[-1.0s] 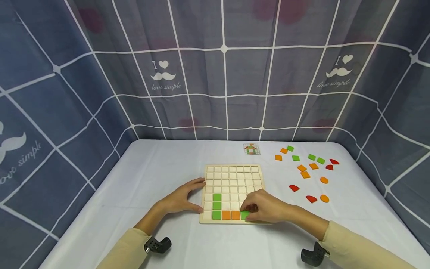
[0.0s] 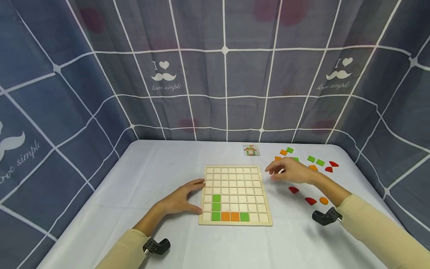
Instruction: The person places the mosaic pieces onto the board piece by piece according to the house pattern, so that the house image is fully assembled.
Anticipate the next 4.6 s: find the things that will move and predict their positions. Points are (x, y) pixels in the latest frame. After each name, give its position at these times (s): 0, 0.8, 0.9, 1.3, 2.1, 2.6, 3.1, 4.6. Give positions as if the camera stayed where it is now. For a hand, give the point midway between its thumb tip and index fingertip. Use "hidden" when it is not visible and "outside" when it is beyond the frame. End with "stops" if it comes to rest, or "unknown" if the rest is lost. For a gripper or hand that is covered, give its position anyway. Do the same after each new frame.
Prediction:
green square tile: (296, 159) (296, 159) (296, 159) (294, 160) (275, 166) (259, 179) (245, 200) (243, 207)
right hand: (269, 177) (297, 160) (297, 161) (297, 162) (278, 168) (261, 182) (245, 202) (257, 193)

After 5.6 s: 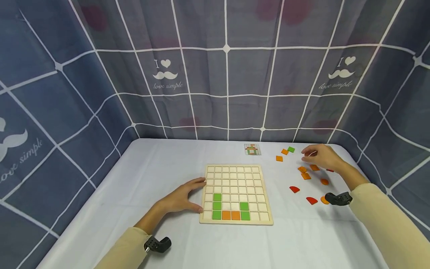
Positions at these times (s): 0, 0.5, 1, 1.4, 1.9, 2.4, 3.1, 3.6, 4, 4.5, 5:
green square tile: (321, 162) (321, 162) (321, 161) (316, 158) (306, 159) (284, 163) (260, 177) (247, 194) (244, 198) stops
right hand: (302, 158) (323, 160) (323, 163) (318, 159) (308, 159) (286, 163) (261, 178) (247, 194) (244, 198) stops

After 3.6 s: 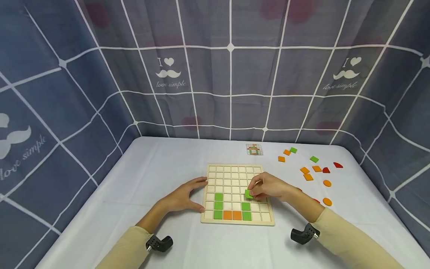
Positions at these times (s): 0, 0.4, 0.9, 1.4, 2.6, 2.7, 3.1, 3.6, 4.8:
orange square tile: (308, 177) (308, 177) (308, 177) (308, 177) hidden hidden (308, 177) (306, 180) (265, 181)
right hand: (249, 195) (245, 198) (244, 198) (245, 200) (289, 180) (294, 177) (307, 180) (307, 184) (265, 182)

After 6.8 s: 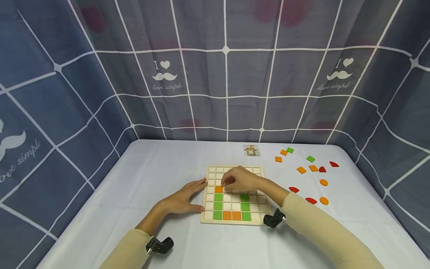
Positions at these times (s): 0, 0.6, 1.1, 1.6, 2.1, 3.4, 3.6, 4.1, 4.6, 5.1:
orange square tile: (302, 170) (302, 170) (302, 170) (302, 170) (303, 168) (256, 173) (248, 177) (230, 186) (227, 189) (227, 189)
right hand: (222, 189) (257, 174) (287, 161) (303, 169) (303, 171) (257, 175) (248, 179) (229, 188) (226, 191) (231, 190)

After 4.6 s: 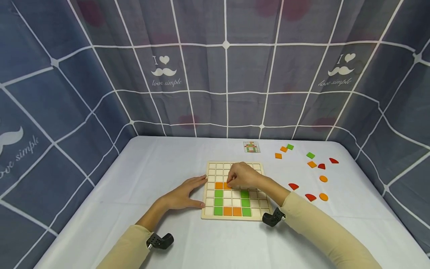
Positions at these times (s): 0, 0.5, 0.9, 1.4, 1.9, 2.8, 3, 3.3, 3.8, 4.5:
orange square tile: (278, 155) (278, 155) (278, 155) (278, 156) (278, 156) (275, 158) (269, 160) (259, 166) (242, 178) (236, 186)
right hand: (226, 188) (231, 186) (243, 177) (268, 158) (279, 154) (277, 157) (271, 159) (259, 166) (243, 179) (235, 187)

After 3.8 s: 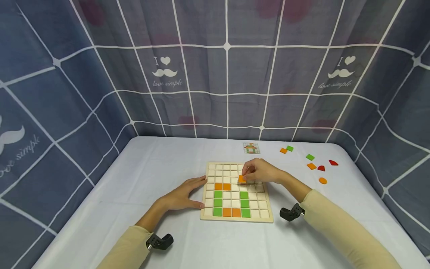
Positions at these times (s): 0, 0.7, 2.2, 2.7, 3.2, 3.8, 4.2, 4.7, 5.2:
orange square tile: (242, 179) (235, 187) stops
orange square tile: (312, 166) (312, 166) (312, 166) (313, 166) (302, 166) (273, 172) (252, 180) (244, 185) (244, 186)
right hand: (242, 180) (235, 188) (301, 161) (311, 168) (300, 169) (270, 175) (250, 183) (241, 189) (242, 190)

